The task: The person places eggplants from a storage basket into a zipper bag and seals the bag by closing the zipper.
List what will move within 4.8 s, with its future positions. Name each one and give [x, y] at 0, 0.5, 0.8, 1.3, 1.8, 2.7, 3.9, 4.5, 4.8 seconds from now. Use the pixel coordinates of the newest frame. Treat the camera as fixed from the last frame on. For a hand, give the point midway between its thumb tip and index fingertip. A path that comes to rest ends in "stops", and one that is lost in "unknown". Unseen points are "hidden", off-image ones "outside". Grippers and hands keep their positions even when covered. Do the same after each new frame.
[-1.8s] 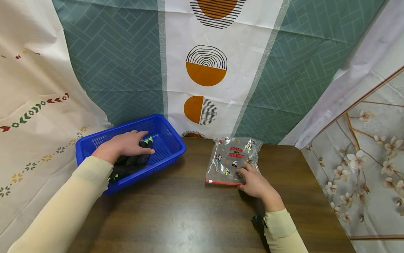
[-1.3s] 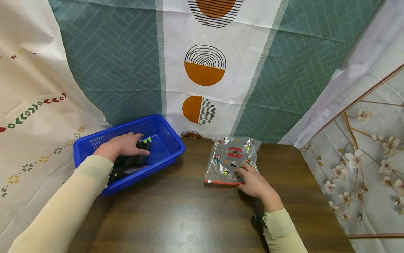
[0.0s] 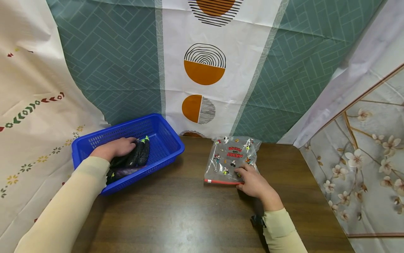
dark eggplant with green stem: hidden [118, 157] [117, 156] [119, 154] [121, 149] [131, 139] [154, 139] [161, 142] [165, 147]
left hand: [134, 142] [127, 145] [122, 147] [122, 147] [123, 149] [136, 130] [158, 132] [165, 138] [169, 143]

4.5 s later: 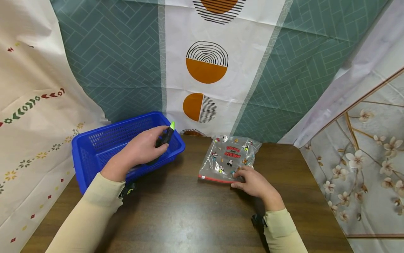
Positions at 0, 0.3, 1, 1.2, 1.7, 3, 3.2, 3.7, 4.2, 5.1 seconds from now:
clear printed zipper bag with red zip: [229, 160] [228, 159] [228, 160] [227, 160] [224, 160] stops
dark eggplant with green stem: [162, 141] [166, 145] [174, 154] [175, 156] [181, 165] [193, 184] [193, 182] [195, 179] [195, 179] [195, 176]
left hand: [166, 136] [170, 141] [177, 151] [178, 153] [186, 161] [198, 181] [197, 181] [198, 177] [195, 181] [193, 180]
right hand: [231, 183] [232, 182] [236, 181] [235, 181] [227, 179] [221, 177] stops

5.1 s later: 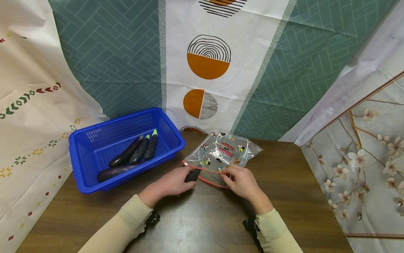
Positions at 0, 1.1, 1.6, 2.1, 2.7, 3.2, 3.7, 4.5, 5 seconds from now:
dark eggplant with green stem: [195, 174] [198, 169] [203, 165] [206, 162] [208, 160] stops
left hand: [193, 178] [191, 180] [196, 175] [194, 175] [197, 175] [193, 167] [179, 145] [155, 125] [145, 127]

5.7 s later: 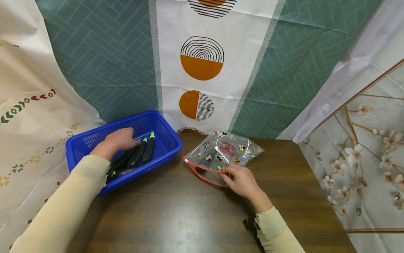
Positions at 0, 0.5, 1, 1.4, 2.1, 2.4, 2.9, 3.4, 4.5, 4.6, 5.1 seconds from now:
purple eggplant with pale stem: [126, 155] [126, 155] [125, 153] [124, 153] [126, 147] [129, 142] [136, 134] [143, 129] [161, 135] [163, 136] [171, 142]
left hand: [134, 141] [127, 152] [124, 155] [121, 158] [126, 150] [130, 144] [139, 134] [146, 129] [163, 133] [164, 134] [172, 140]

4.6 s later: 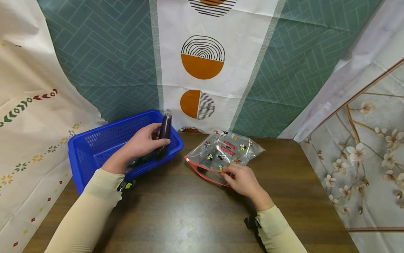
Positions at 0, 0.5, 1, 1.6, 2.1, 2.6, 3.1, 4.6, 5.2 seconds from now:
purple eggplant with pale stem: [164, 135] [172, 141] [179, 151] [186, 165] [186, 174] [187, 183] [188, 186] [192, 187] [193, 186]
left hand: [165, 133] [173, 140] [181, 149] [189, 165] [189, 173] [191, 182] [191, 186] [195, 189] [195, 190]

